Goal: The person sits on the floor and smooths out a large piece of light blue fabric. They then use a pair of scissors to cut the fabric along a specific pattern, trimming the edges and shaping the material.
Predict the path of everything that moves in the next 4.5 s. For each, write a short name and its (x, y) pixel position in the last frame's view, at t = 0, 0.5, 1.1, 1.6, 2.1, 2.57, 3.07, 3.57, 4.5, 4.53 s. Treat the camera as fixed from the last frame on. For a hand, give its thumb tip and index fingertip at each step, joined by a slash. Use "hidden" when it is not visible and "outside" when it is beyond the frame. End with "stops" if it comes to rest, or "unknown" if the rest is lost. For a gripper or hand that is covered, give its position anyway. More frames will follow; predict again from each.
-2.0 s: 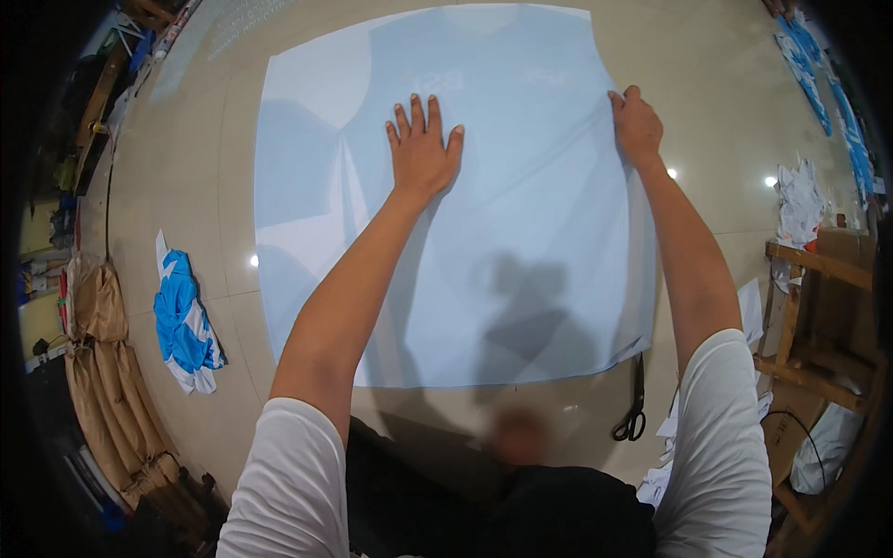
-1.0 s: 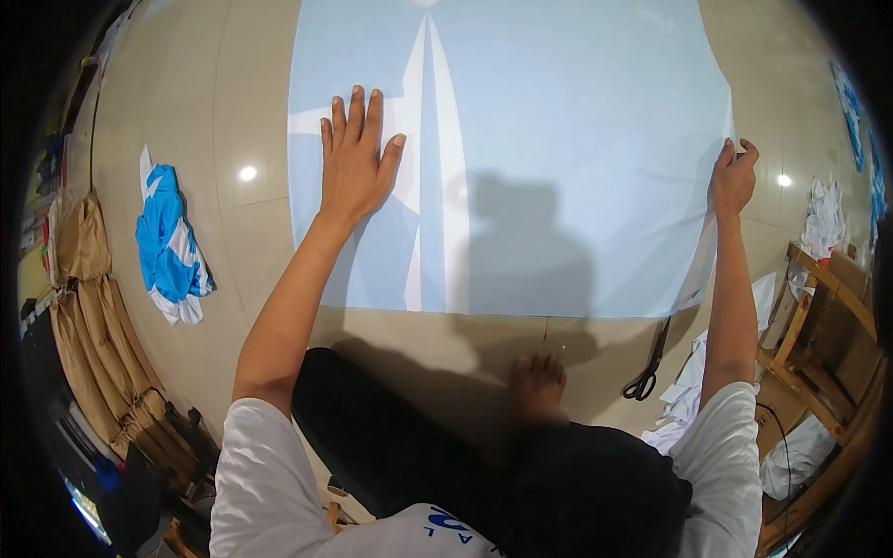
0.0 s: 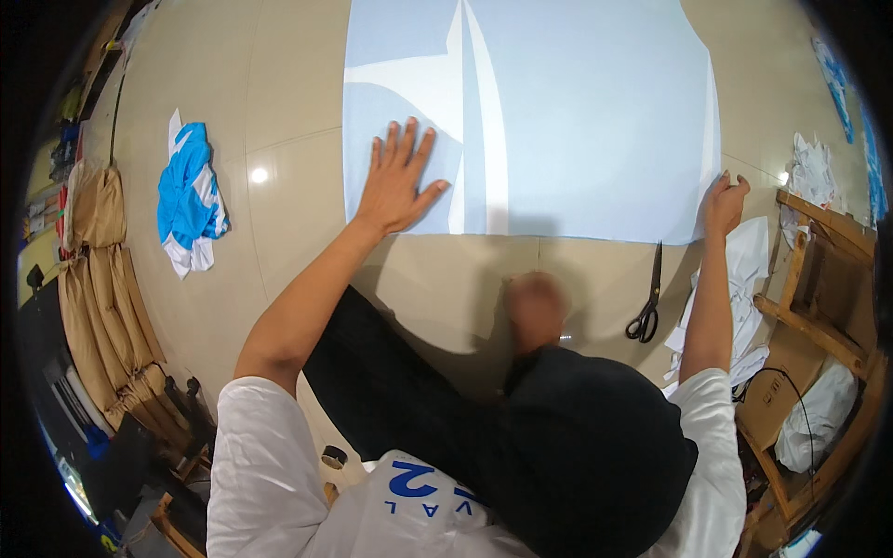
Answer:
large light blue fabric: (530, 84) (526, 95) (526, 95) (526, 95) (526, 95) (526, 95) (526, 95) (528, 90) (515, 115) (516, 115)
black scissors: (652, 300) (652, 300) (652, 300) (652, 300) (652, 300) (653, 298) (610, 336) (498, 313) (470, 286) (469, 283)
left hand: (443, 182)/(430, 131) (446, 196)/(439, 151) (449, 202)/(452, 166) (445, 209)/(426, 171) (409, 194)/(374, 166) (462, 213)/(443, 173) (392, 205)/(352, 183) (367, 202)/(357, 205) (455, 220)/(462, 229) (455, 219)/(462, 229)
right hand: (725, 172)/(739, 179) (595, 251)/(608, 228) (480, 251)/(470, 226) (485, 228)/(499, 190) (576, 268)/(597, 246) (637, 323)/(649, 314) (591, 351)/(595, 351) (491, 330)/(495, 345) (463, 303)/(466, 318) (463, 302)/(466, 318)

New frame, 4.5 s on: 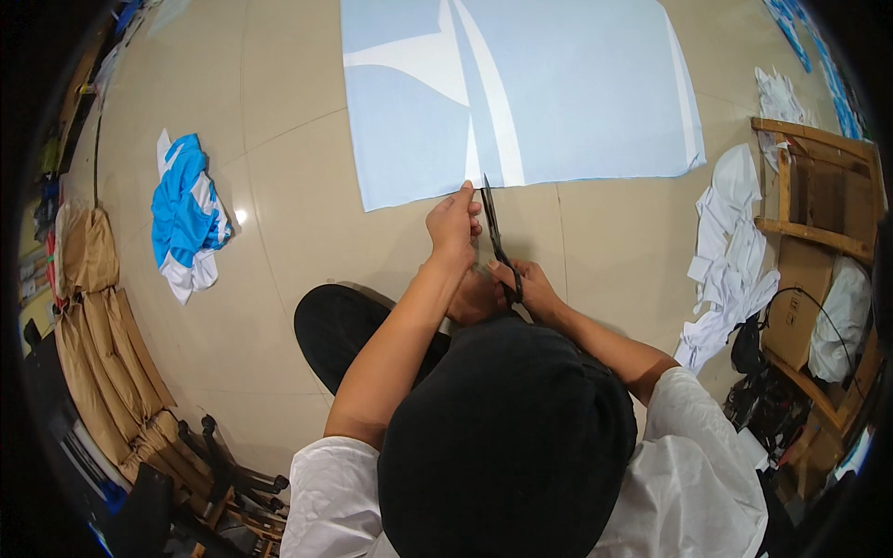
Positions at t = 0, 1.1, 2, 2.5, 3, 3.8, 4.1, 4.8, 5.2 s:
black scissors: (495, 240) (492, 229) (491, 228) (492, 221) (490, 212) (491, 210) (488, 200) (487, 190) (487, 186)
right hand: (492, 263)/(496, 282) (480, 247)/(488, 266) (481, 247)/(488, 266) (483, 244)/(493, 263) (482, 233)/(490, 251) (483, 232)/(490, 248) (481, 225)/(488, 241) (479, 210)/(489, 231) (478, 207)/(488, 228)

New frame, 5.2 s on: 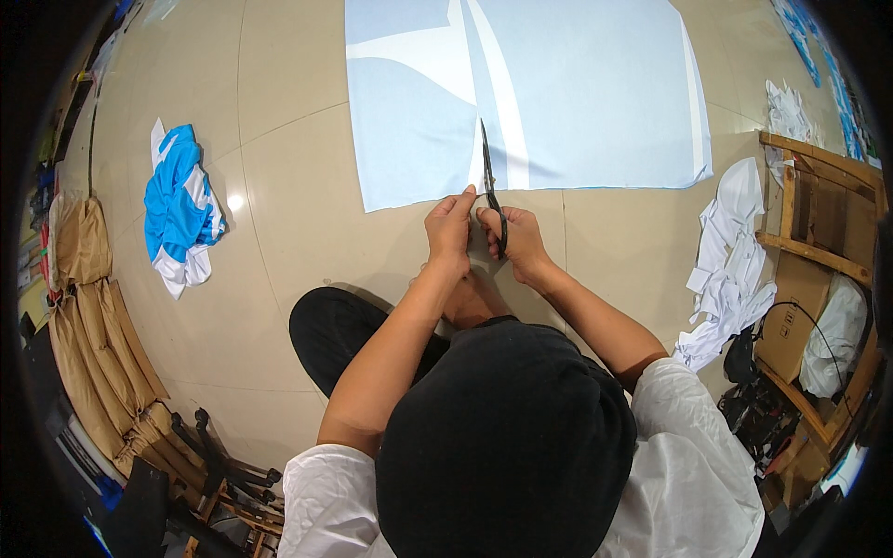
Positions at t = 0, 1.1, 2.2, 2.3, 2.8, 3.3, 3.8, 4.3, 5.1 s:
black scissors: (491, 188) (489, 172) (488, 157) (486, 156) (486, 142) (485, 137) (484, 124) (483, 114) (482, 97)
right hand: (481, 210)/(490, 232) (480, 192)/(492, 213) (478, 179)/(485, 194) (477, 179)/(485, 193) (477, 163)/(486, 179) (476, 157)/(484, 172) (473, 143)/(483, 158) (471, 132)/(482, 147) (469, 112)/(480, 127)

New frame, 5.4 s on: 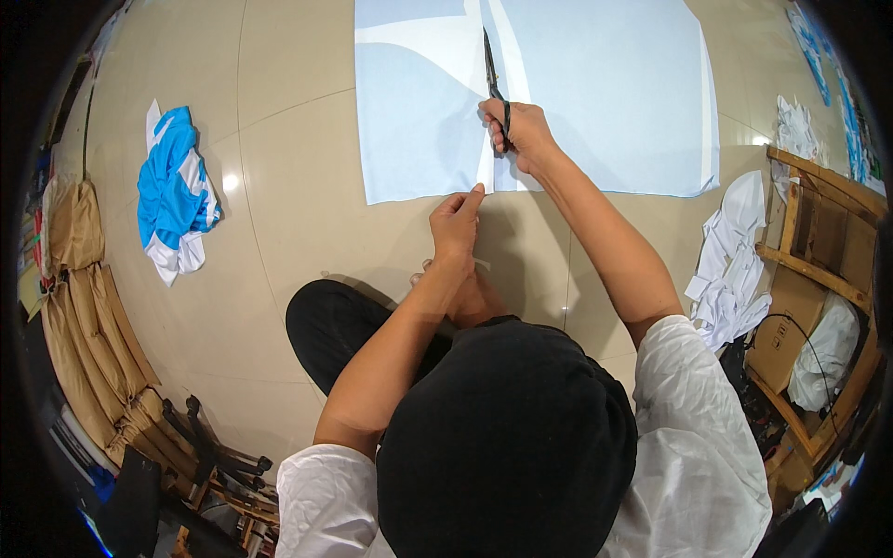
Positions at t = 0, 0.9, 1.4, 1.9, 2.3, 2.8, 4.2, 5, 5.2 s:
large light blue fabric: (534, 61) (534, 61) (534, 59) (538, 58) (545, 59) (548, 53) (520, 82) (519, 72) (520, 69)
black scissors: (493, 88) (491, 67) (490, 62) (490, 51) (489, 39) (489, 28) (499, 25) stops
right hand: (482, 107)/(491, 121) (477, 81)/(488, 96) (479, 78)/(487, 91) (477, 66)/(485, 77) (478, 53)/(485, 65) (477, 45)/(487, 56) (474, 17)/(482, 29) (472, 10)/(481, 19) (473, 3)/(482, 12)

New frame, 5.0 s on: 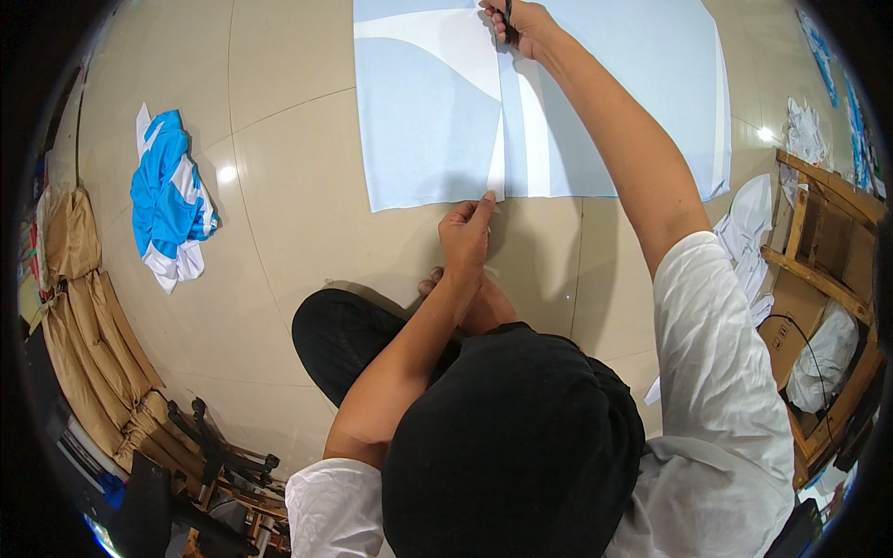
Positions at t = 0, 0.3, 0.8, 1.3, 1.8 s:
large light blue fabric: (530, 70) (531, 66) (530, 64) (536, 71) (561, 52)
black scissors: (508, 14) (509, 13) (506, 11) (525, 19) (538, 106)
left hand: (490, 194)/(493, 211) (491, 193)/(493, 210) (490, 194)/(494, 210) (430, 159)/(435, 171) (306, 137)/(314, 139)
right hand: (480, 1)/(490, 11) outside/(490, 4) outside outside/(501, 11) (528, 127)/(528, 146)

